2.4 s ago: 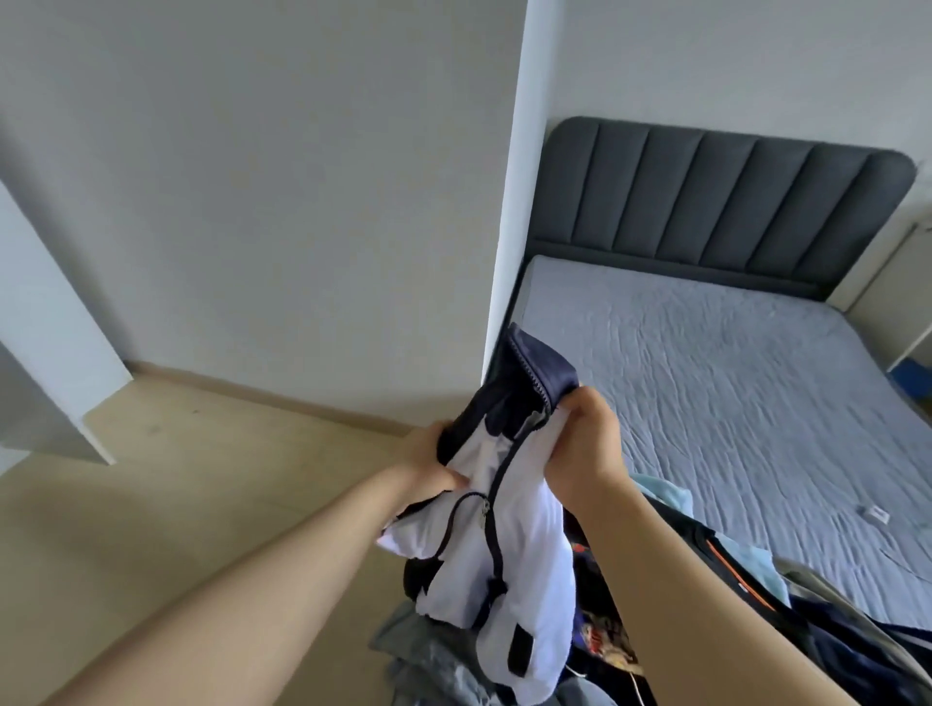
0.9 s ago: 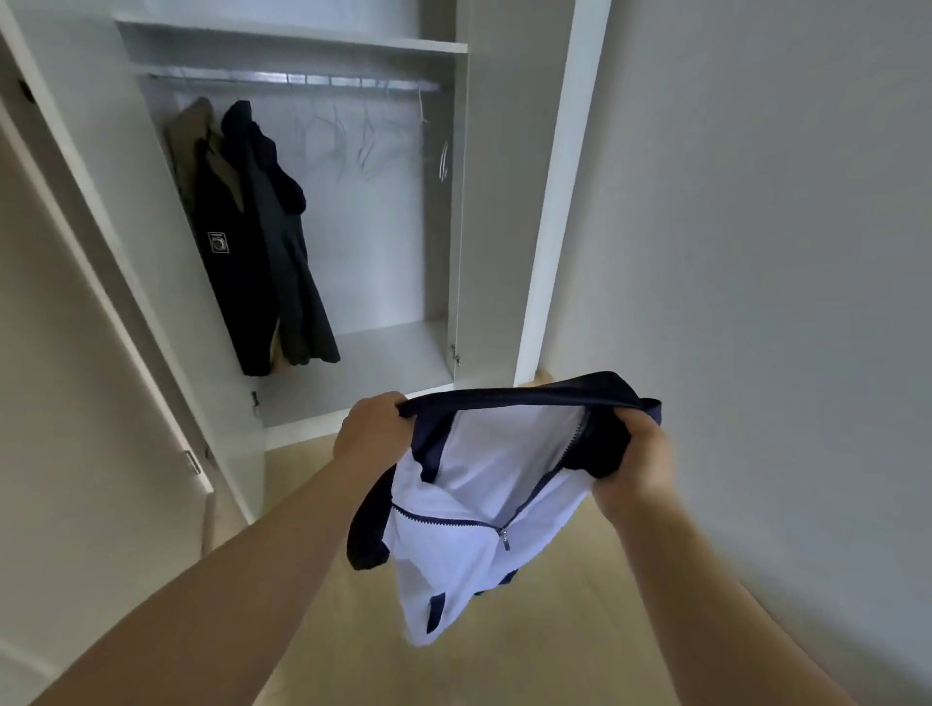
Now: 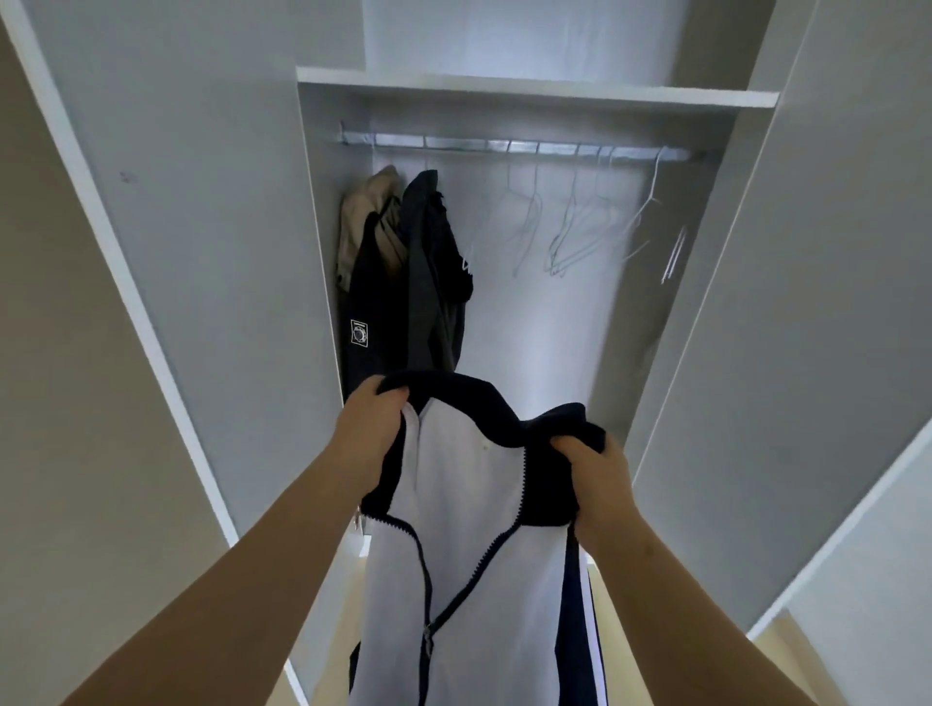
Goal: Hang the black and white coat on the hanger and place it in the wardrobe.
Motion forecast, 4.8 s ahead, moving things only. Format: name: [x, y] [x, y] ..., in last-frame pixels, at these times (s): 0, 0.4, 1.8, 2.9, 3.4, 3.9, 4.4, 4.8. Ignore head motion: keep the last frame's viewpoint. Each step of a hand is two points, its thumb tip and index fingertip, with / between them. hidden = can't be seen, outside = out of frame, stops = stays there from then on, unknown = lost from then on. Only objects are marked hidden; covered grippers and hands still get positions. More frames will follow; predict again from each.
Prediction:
black and white zip coat: [466, 546] [443, 393] [462, 298] [451, 293] [438, 294] [444, 315] [504, 367] [574, 473]
white wire hanger: hidden [485, 207] [485, 207] [490, 209] [488, 198] [476, 255] [575, 335] [672, 408]
left hand: [401, 387]/[407, 382] [420, 303]/[421, 302] [466, 239]/[470, 228] [461, 240]/[468, 236] [440, 237]/[449, 231] [462, 244]/[453, 213] [545, 306]/[559, 302] [612, 349]/[606, 325]
right hand: [549, 440]/[553, 428] [505, 338]/[505, 329] [470, 239]/[465, 239] [472, 231]/[472, 230] [479, 219]/[475, 221] [483, 284]/[493, 286] [560, 345]/[567, 342] [644, 380]/[652, 407]

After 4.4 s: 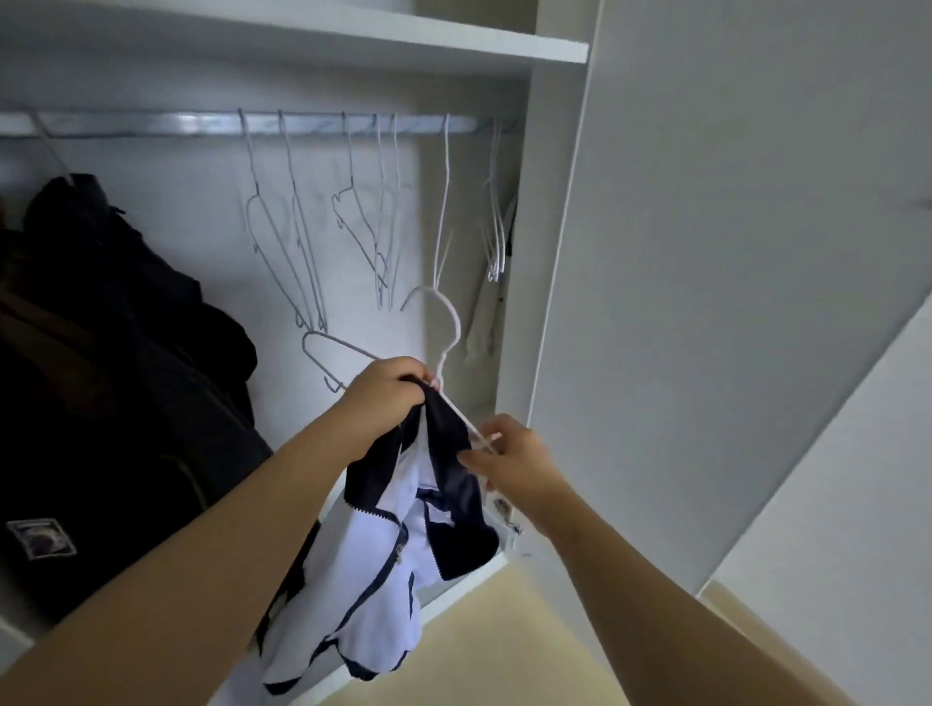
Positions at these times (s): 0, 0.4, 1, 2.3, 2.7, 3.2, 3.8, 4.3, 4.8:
black and white zip coat: [393, 539] [587, 686] [644, 678] outside [657, 662] [600, 664] [593, 667] [596, 634] [609, 662]
white wire hanger: [441, 393] [616, 474] [752, 533] [693, 477] [744, 366] [696, 368] [649, 385] [571, 362] [501, 374]
left hand: [414, 398]/[439, 393] [557, 456]/[525, 411] [590, 443]/[582, 445] [712, 476]/[682, 465] [813, 385]/[799, 408] [787, 414]/[786, 430] [702, 410]/[720, 426] [583, 389]/[626, 382] [493, 408]/[517, 407]
right hand: [460, 454]/[469, 445] [640, 507]/[680, 560] [918, 551]/[911, 588] [851, 516]/[880, 526] [765, 593]/[854, 562] [664, 582]/[712, 502] [692, 622]/[686, 609] [761, 528]/[725, 533] [896, 457]/[761, 487]

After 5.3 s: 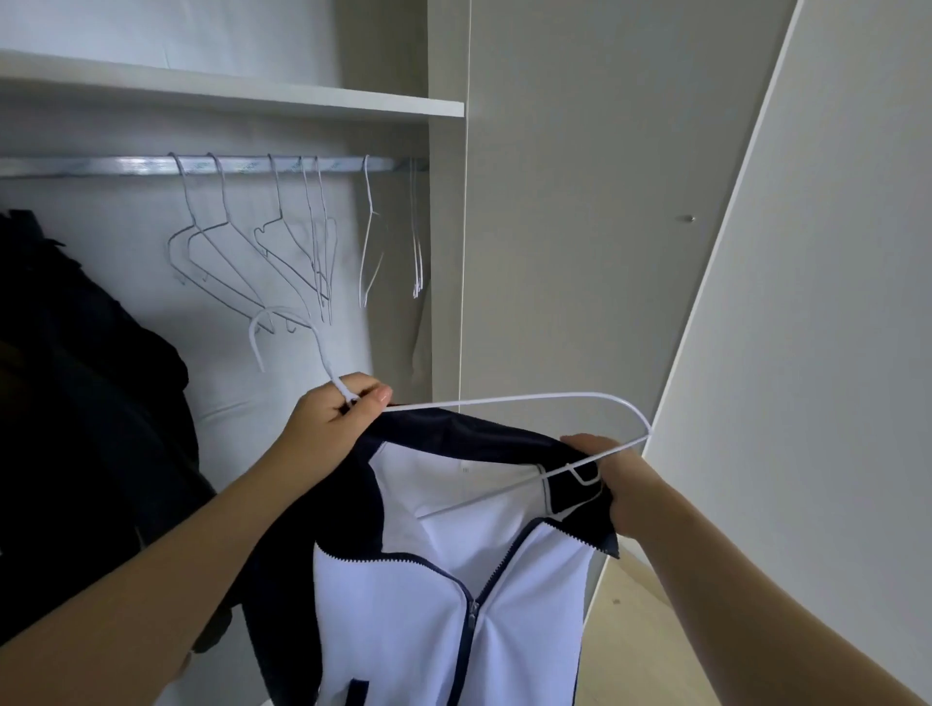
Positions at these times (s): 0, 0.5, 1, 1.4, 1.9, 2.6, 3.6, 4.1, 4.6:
black and white zip coat: [444, 575] [448, 582] [458, 580] [453, 599] [464, 588] [456, 580] [489, 571] [506, 599] [485, 591]
white wire hanger: [382, 410] [393, 439] [370, 403] [402, 463] [413, 437] [493, 428] [512, 432] [496, 468] [529, 436]
left hand: [382, 388]/[394, 411] [405, 427]/[394, 443] [371, 383]/[380, 407] [407, 447]/[389, 466] [427, 432]/[427, 438] [415, 430]/[431, 415] [500, 414]/[478, 391] [445, 440]/[454, 449] [413, 485]/[439, 470]
right hand: [554, 443]/[558, 456] [568, 444]/[582, 456] [586, 429]/[602, 459] [596, 446]/[608, 475] [554, 451]/[537, 446] [537, 462]/[547, 481] [554, 474]/[559, 483] [554, 502]/[558, 506] [567, 489]/[567, 492]

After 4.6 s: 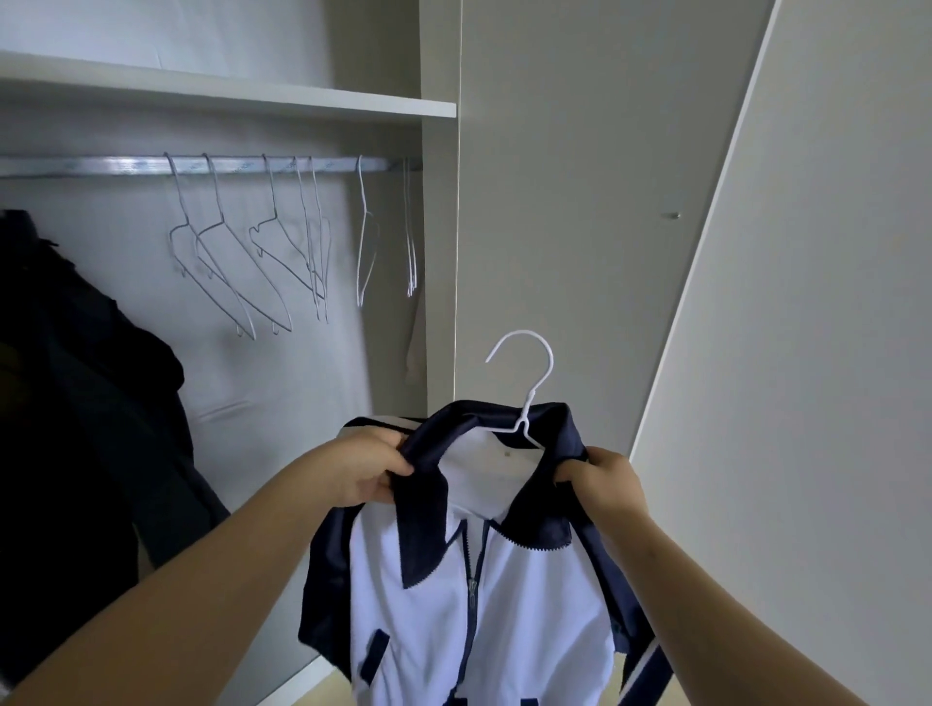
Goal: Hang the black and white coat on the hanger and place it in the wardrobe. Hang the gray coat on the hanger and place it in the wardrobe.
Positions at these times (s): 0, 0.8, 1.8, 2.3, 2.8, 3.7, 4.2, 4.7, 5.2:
black and white zip coat: [481, 575] [433, 560] [241, 405] [161, 335] [149, 356] [224, 447] stops
white wire hanger: [521, 426] [454, 400] [188, 311] [95, 200] [84, 226] hidden hidden hidden hidden
left hand: [409, 475]/[435, 460] [391, 404]/[387, 386] [139, 307]/[129, 295] [70, 241]/[70, 229] [56, 248]/[60, 236] [459, 417]/[466, 412] outside unknown
right hand: [559, 478]/[559, 481] [569, 468]/[553, 466] [200, 340]/[190, 348] [106, 224]/[95, 225] [92, 250]/[97, 260] [479, 450]/[470, 453] outside unknown

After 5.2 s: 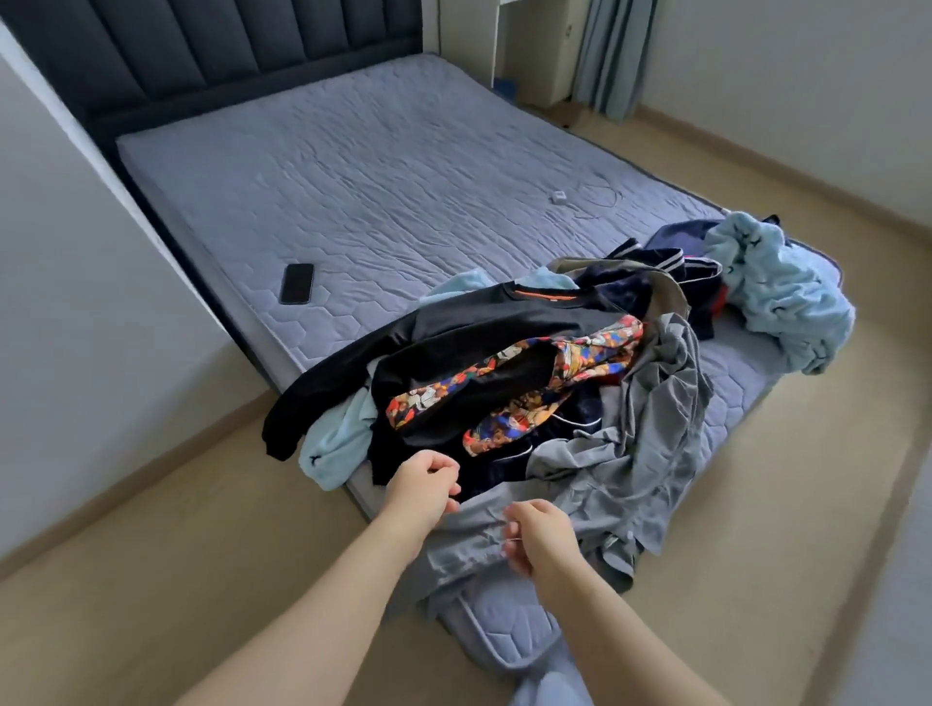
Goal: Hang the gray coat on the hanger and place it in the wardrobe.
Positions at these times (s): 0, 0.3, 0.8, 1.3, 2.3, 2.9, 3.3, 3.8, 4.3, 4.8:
gray buttoned coat: [619, 459] [619, 459] [619, 489] [593, 467] [132, 687] hidden hidden hidden hidden hidden
left hand: [447, 465]/[458, 470] [533, 449]/[544, 449] [581, 506]/[555, 491] [514, 449]/[524, 448] unknown
right hand: [512, 520]/[517, 516] [599, 464]/[603, 460] [610, 482]/[632, 487] [583, 430]/[593, 428] outside unknown

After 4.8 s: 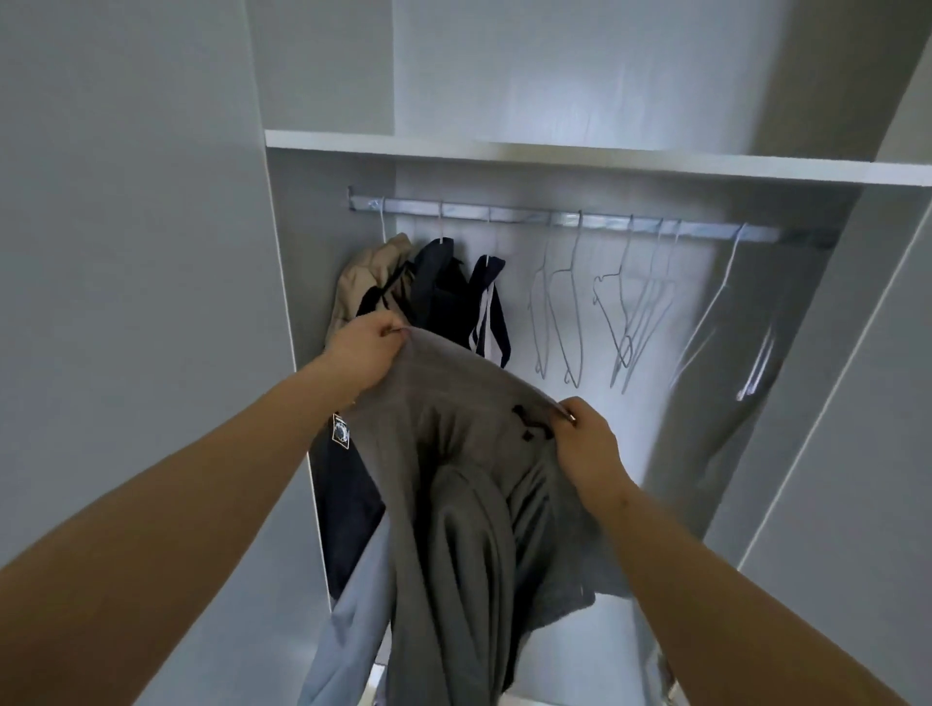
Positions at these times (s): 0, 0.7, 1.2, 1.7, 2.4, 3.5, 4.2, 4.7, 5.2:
gray buttoned coat: [459, 502] [450, 423] [452, 404] [455, 386] [458, 376] [468, 555] [347, 631] [261, 617] [285, 634]
white wire hanger: [542, 298] [542, 298] [542, 298] [542, 298] [541, 275] [663, 482] [582, 558] [550, 545] [451, 530]
left hand: [404, 326]/[406, 345] [392, 300]/[385, 299] [429, 298]/[432, 298] [469, 284]/[478, 284] [464, 282]/[473, 283] [481, 367]/[496, 373] [344, 392]/[352, 393] [292, 369]/[311, 373] [378, 381]/[406, 384]
right hand: [556, 413]/[544, 425] [513, 311]/[518, 335] [489, 308]/[486, 326] [538, 321]/[552, 309] [528, 299]/[524, 302] [648, 451]/[670, 483] [587, 509]/[613, 593] [545, 497]/[567, 574] [426, 487]/[427, 468]

